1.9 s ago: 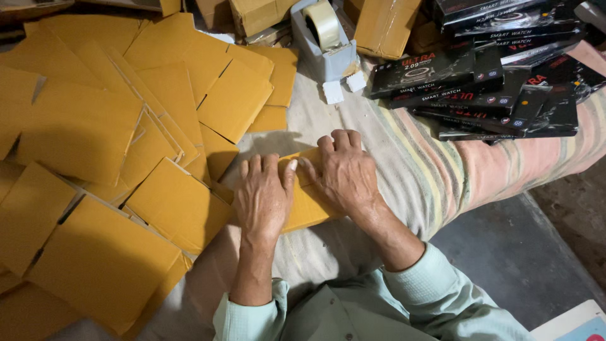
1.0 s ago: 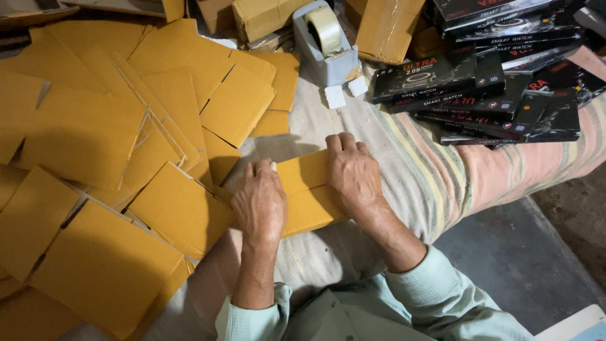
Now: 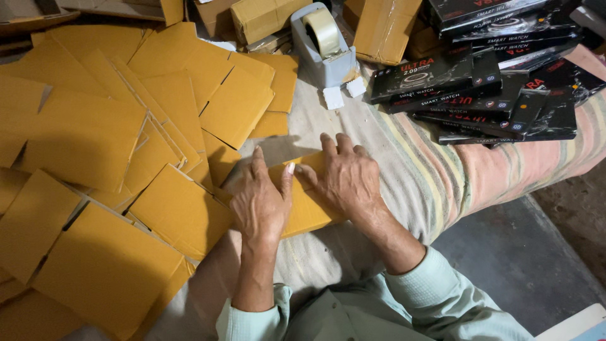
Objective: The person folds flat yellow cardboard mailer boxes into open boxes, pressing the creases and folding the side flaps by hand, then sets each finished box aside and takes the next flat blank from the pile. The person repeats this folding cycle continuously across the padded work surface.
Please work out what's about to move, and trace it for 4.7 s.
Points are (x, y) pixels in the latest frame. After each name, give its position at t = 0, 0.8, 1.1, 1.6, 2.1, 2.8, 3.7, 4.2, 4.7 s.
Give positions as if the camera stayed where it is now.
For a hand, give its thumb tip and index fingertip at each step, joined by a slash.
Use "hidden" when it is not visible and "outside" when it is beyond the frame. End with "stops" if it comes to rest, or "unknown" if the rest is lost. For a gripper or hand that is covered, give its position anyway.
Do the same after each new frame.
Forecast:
left hand: (283, 172)/(255, 154) (271, 171)/(259, 154) (302, 172)/(256, 146) (274, 173)/(246, 154) (280, 170)/(253, 152) (276, 172)/(256, 155) (291, 176)/(255, 158) (280, 170)/(255, 154) (282, 182)/(236, 169)
right hand: (307, 167)/(330, 138) (300, 179)/(322, 137) (316, 158)/(339, 129) (321, 156)/(340, 128) (320, 165)/(335, 133) (329, 157)/(337, 130) (320, 163)/(336, 135) (322, 164)/(335, 134) (325, 168)/(359, 132)

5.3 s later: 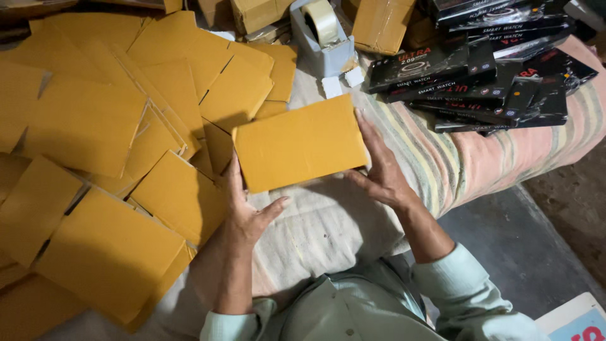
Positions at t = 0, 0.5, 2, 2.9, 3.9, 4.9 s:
small yellow cardboard mailer box: (299, 144) (302, 140) (300, 149) (296, 148) (315, 185) (302, 182)
left hand: (285, 202)/(240, 153) (293, 198)/(257, 165) (284, 184)/(261, 157) (276, 147)/(231, 120) (287, 187)/(278, 169) (283, 182)/(271, 158)
right hand: (341, 174)/(356, 114) (348, 183)/(338, 165) (361, 138)/(329, 136) (323, 143)/(341, 99) (352, 157)/(340, 141) (293, 172)/(305, 138)

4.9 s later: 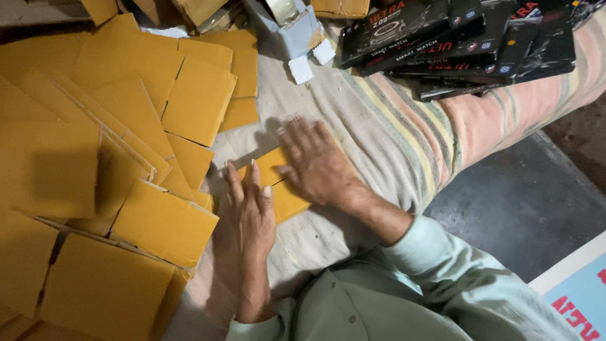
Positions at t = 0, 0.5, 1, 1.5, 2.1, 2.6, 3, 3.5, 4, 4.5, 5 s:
small yellow cardboard mailer box: (290, 179) (302, 171) (297, 173) (297, 171) (294, 173) (292, 174) (296, 173) (292, 174) (289, 180) (294, 176) (294, 178)
left hand: (267, 186)/(252, 159) (291, 154)/(273, 130) (310, 139)/(291, 115) (273, 159)/(247, 142) (274, 159)/(252, 140) (256, 165)/(236, 147) (294, 165)/(275, 138) (266, 165)/(249, 145) (270, 146)/(266, 153) (273, 146)/(269, 150) (267, 145)/(262, 155)
right hand: (279, 170)/(285, 130) (307, 146)/(311, 108) (310, 143)/(312, 108) (314, 144)/(314, 112) (296, 146)/(300, 109) (310, 133)/(315, 101) (294, 157)/(295, 119) (304, 143)/(306, 112) (274, 149)/(285, 146) (270, 150)/(286, 144) (286, 132)/(297, 128)

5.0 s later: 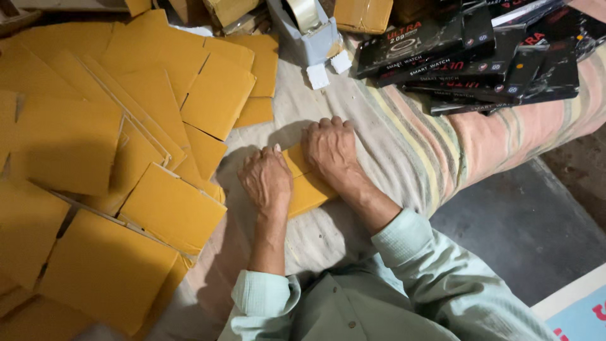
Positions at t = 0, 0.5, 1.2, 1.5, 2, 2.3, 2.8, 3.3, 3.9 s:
left hand: (277, 145)/(272, 155) (276, 145)/(269, 155) (285, 150)/(281, 152) (284, 151)/(282, 148) (275, 149)/(268, 156) (274, 163)/(259, 146) (274, 163)/(256, 145) (281, 166)/(262, 145) (283, 164)/(264, 143)
right hand: (298, 134)/(309, 131) (295, 142)/(304, 139) (283, 150)/(297, 147) (281, 153)/(292, 149) (296, 144)/(312, 127) (302, 146)/(306, 119) (308, 143)/(315, 111) (298, 154)/(303, 121) (303, 151)/(310, 117)

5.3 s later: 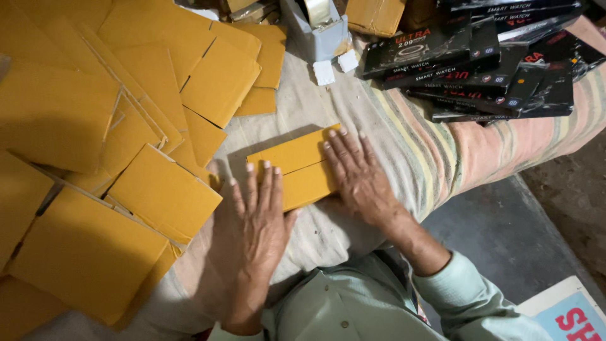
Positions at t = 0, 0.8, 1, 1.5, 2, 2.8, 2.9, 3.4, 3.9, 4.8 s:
left hand: (297, 211)/(275, 169) (297, 204)/(291, 163) (295, 211)/(278, 169) (299, 210)/(284, 166) (279, 171)/(261, 146) (271, 160)/(252, 137) (273, 167)/(252, 145) (282, 170)/(260, 147) (288, 147)/(284, 142) (296, 180)/(283, 154)
right hand: (327, 192)/(325, 142) (311, 191)/(300, 156) (321, 192)/(311, 153) (308, 194)/(298, 154) (318, 161)/(328, 126) (311, 145)/(317, 117) (312, 146)/(318, 117) (313, 155)/(324, 124) (286, 145)/(294, 139) (303, 174)/(312, 136)

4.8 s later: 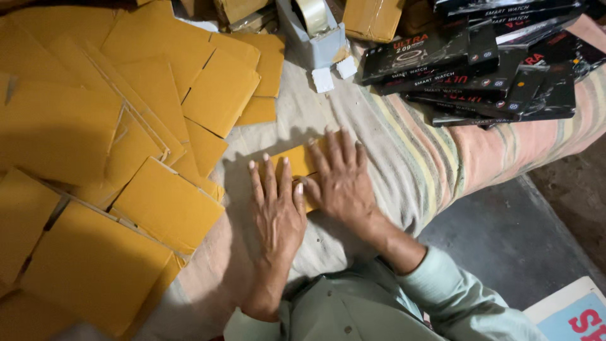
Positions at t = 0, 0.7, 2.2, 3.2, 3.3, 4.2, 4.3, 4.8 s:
left hand: (298, 187)/(284, 162) (292, 166)/(279, 138) (284, 149)/(277, 155) (300, 194)/(285, 161) (305, 204)/(287, 166) (307, 214)/(289, 162) (300, 215)/(280, 164) (279, 181)/(260, 155)
right hand: (305, 181)/(313, 143) (292, 159)/(294, 136) (292, 143)/(305, 140) (304, 195)/(304, 147) (306, 203)/(303, 151) (316, 212)/(309, 147) (318, 210)/(318, 144) (317, 162)/(330, 127)

